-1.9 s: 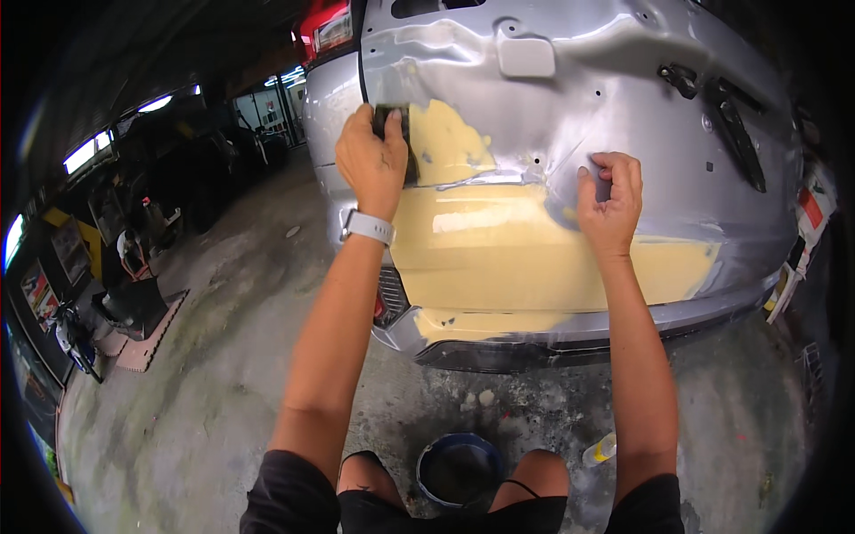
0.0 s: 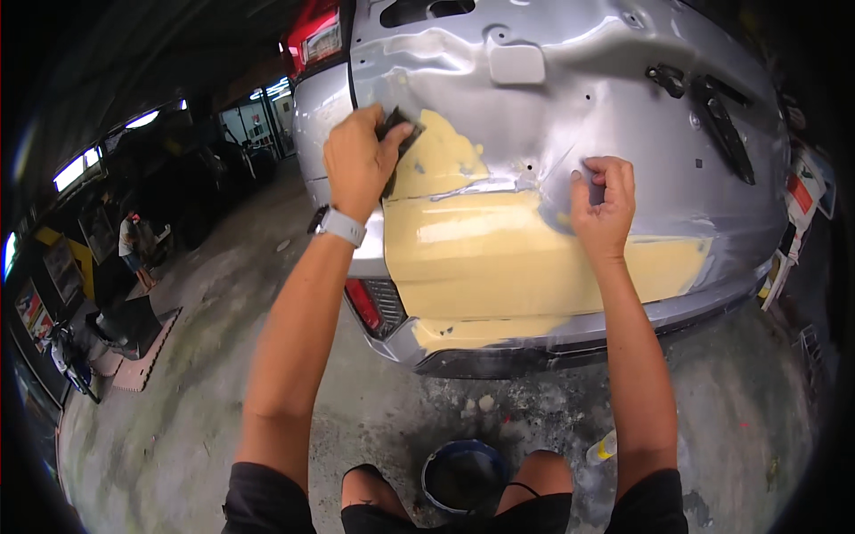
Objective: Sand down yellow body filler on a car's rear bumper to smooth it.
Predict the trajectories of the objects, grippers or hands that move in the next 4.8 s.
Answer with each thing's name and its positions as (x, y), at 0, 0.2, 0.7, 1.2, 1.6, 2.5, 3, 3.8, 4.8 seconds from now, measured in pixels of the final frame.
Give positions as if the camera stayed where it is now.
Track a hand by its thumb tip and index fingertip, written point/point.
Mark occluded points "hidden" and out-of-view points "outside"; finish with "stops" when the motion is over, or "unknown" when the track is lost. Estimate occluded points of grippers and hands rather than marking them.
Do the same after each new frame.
black sanding block with sandpaper: (397, 142) (387, 134) (390, 159) (388, 163) (378, 104) (406, 303) (408, 463) (395, 453) (399, 447)
left hand: (409, 115)/(379, 123) (397, 99)/(366, 114) (394, 118)/(367, 131) (393, 133)/(369, 151) (391, 69)/(363, 81) (418, 273)/(411, 271) (412, 446)/(405, 442) (393, 437)/(391, 438) (399, 437)/(398, 435)
right hand: (576, 173)/(586, 161) (577, 169)/(588, 157) (578, 172)/(588, 161) (574, 172)/(585, 162) (574, 169)/(585, 158) (576, 170)/(586, 158) (467, 486)/(477, 485) (381, 112)/(367, 58) (430, 435)/(423, 393)

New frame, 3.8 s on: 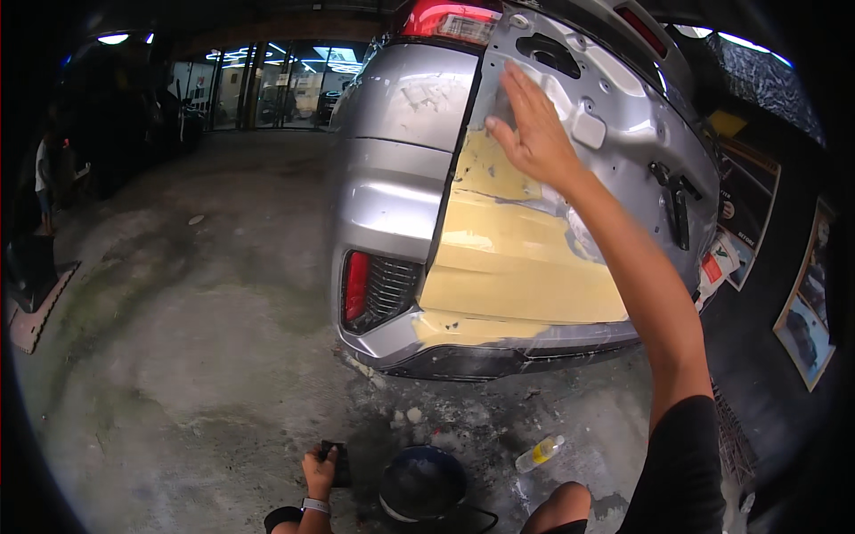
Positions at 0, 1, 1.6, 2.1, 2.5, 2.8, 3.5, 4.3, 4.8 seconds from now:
black sanding block with sandpaper: (337, 463) (348, 456) (397, 487) (460, 366) (498, 159) (480, 148) (467, 143) (476, 147) (470, 142)
left hand: (334, 446)/(330, 447) (349, 445)/(345, 442) (381, 467)/(372, 466) (372, 180)/(364, 184) (403, 152)/(390, 162) stops
right hand: (489, 117)/(504, 72) (409, 436)/(406, 391) (408, 494)/(407, 466) (459, 370)/(468, 346) (495, 150)/(508, 146) (475, 139)/(491, 134) (467, 135)/(484, 134) (473, 136)/(490, 136) (468, 131)/(484, 128)

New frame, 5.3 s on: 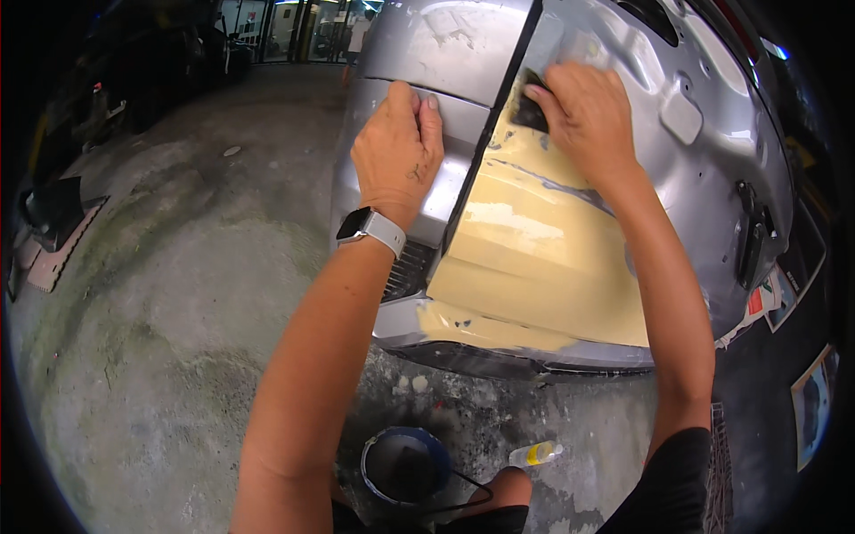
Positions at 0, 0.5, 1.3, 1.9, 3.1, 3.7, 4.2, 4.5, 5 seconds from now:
black sanding block with sandpaper: (532, 104) (542, 107) (538, 79) (524, 123) (533, 74) (446, 428) (412, 459) stops
left hand: (432, 96)/(414, 105) (436, 98)/(418, 107) (435, 101)/(417, 108) (433, 103)/(417, 110) (432, 101)/(415, 111) (463, 107)/(411, 104) (513, 66)/(467, 32) (514, 80)/(462, 33) (501, 128)/(450, 80)
right hand: (530, 87)/(552, 87) (537, 87)/(560, 90) (529, 76)/(549, 78) (527, 100)/(546, 105) (524, 61)/(544, 64) (449, 416)/(459, 408) (408, 470)/(409, 453) (402, 470)/(403, 460) (404, 470)/(406, 460)

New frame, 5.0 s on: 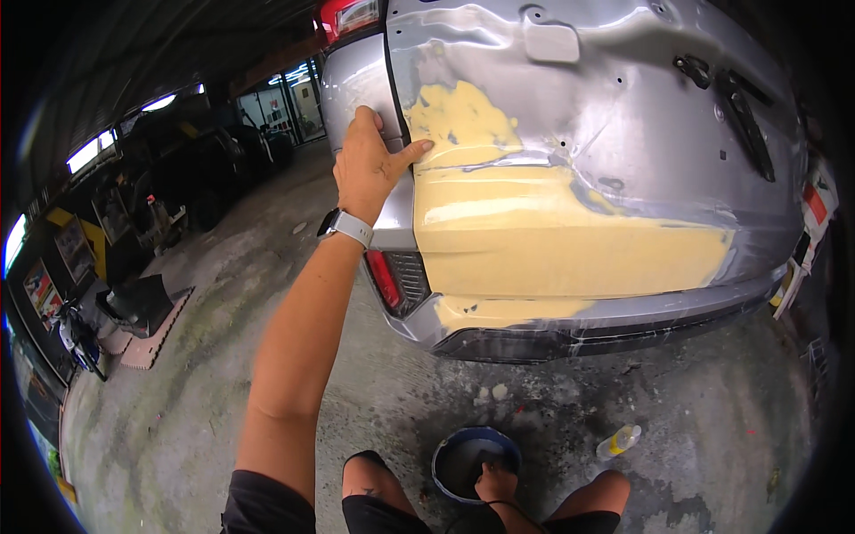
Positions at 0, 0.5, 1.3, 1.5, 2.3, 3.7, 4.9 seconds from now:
black sanding block with sandpaper: (488, 461) (488, 460) (489, 460) (489, 461) hidden (436, 148) (431, 145)
left hand: (430, 142)/(377, 128) (415, 170)/(416, 132) (423, 187)/(432, 149) (423, 193)/(431, 150) (424, 195)/(414, 175) (408, 175)/(396, 175) (411, 175)/(397, 173)
right hand: (482, 473)/(485, 463) (482, 470)/(485, 461) (481, 470)/(484, 462) (482, 470)/(484, 462) (484, 486)/(485, 479) (451, 155)/(427, 139) (453, 151)/(426, 137)

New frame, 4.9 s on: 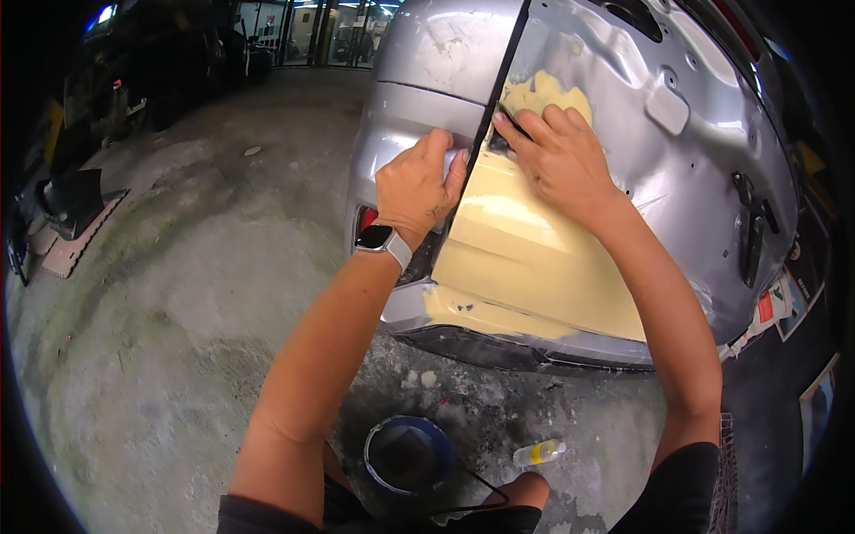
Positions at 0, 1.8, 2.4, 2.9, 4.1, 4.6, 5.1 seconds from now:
black sanding block with sandpaper: (505, 132) (503, 154) (470, 214) (458, 147) (458, 149) (451, 153) (457, 138)
left hand: (463, 151)/(447, 141) (465, 155)/(449, 145) (479, 176)/(466, 179) (488, 116)/(462, 109) (481, 114)/(452, 109) (479, 120)/(452, 110) (486, 108)/(457, 102)
right hand: (525, 150)/(504, 122) (520, 175)/(500, 146) (479, 221)/(499, 198) (627, 196)/(645, 194) (632, 209)/(648, 209) stops

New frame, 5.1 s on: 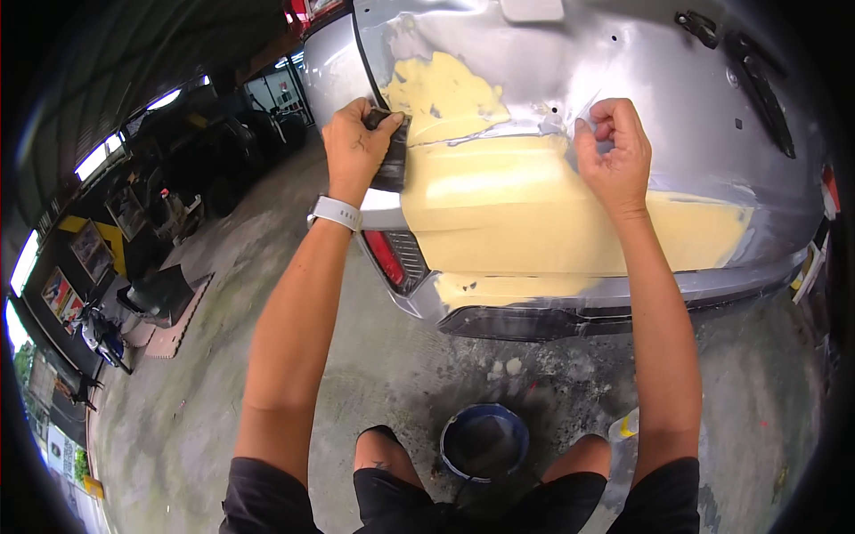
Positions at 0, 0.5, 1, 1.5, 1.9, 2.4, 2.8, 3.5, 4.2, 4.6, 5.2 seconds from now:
black sanding block with sandpaper: (390, 150) (396, 168) (373, 185) (393, 151) (390, 157) (398, 169) (396, 174) (391, 168) (399, 165) (399, 165) (416, 419)
left hand: (399, 114)/(375, 122) (404, 130)/(377, 138) (390, 154)/(364, 153) (410, 118)/(386, 114) (406, 119)/(379, 120) (415, 134)/(387, 133) (411, 138)/(384, 139) (401, 127)/(374, 136) (411, 128)/(383, 137) (410, 127)/(385, 135) (421, 397)/(411, 398)
right hand: (578, 124)/(594, 115) (576, 129)/(593, 122) (574, 126)/(591, 117) (574, 126)/(591, 119) (574, 124)/(593, 119) (579, 127)/(596, 122) (577, 128)/(594, 123) (578, 129)/(596, 124) (580, 128)/(597, 122) (578, 128)/(595, 121) (471, 383)/(475, 384)

